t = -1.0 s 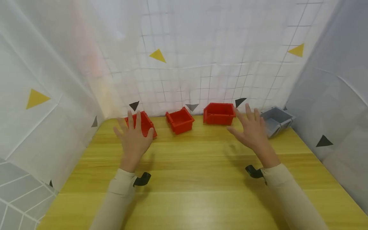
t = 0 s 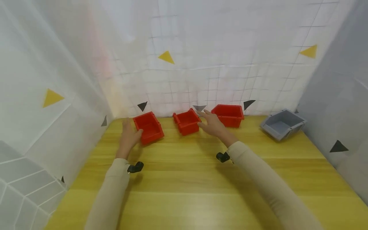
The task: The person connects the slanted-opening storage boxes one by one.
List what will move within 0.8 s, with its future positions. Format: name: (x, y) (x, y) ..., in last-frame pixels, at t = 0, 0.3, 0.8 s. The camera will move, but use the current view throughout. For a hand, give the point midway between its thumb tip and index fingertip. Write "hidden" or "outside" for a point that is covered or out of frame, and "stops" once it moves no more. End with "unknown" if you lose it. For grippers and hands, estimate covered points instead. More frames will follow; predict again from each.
right hand: (201, 118) (197, 125) (199, 128)

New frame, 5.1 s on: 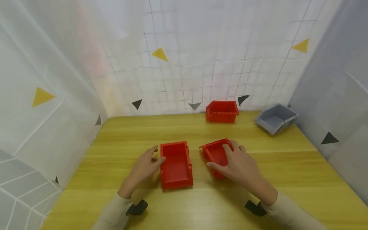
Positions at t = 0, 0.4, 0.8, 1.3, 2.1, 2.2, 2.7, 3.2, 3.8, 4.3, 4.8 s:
red plastic storage bin: (220, 158) (219, 158) (218, 156) (219, 151) (220, 157) (220, 157) (220, 156) (225, 155) (223, 148) (216, 149) (208, 151)
right hand: (220, 155) (222, 156) (223, 153) (228, 147) (233, 146) (237, 141) (238, 147) (243, 140) (238, 128) (227, 128) (217, 130)

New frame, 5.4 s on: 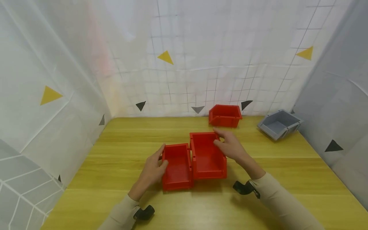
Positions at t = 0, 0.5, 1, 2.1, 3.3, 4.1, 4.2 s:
right hand: (217, 134) (217, 135) (217, 135) (216, 135) (200, 146) (197, 152) (196, 153)

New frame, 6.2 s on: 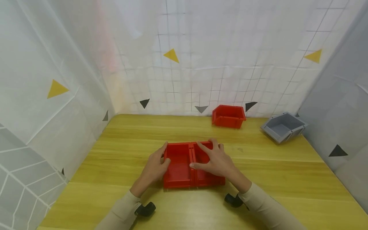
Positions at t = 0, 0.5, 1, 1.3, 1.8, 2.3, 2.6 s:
red plastic storage bin: (178, 166) (176, 166) (174, 165) (172, 165) (169, 165) stops
red plastic storage bin: (208, 164) (206, 164) (204, 164) (203, 164) (198, 163) stops
left hand: (172, 149) (171, 150) (169, 149) (168, 149) (164, 149) stops

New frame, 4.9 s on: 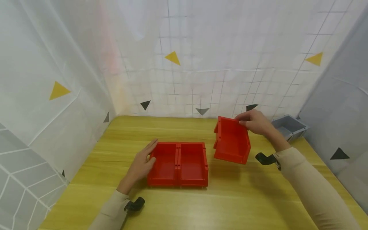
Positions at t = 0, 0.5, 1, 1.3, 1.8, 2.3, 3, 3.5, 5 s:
red plastic storage bin: (232, 140) (229, 148) (225, 154) stops
right hand: (241, 122) (235, 129) (231, 132) (231, 133) (231, 134) (230, 134) (230, 134) (228, 134) (211, 146)

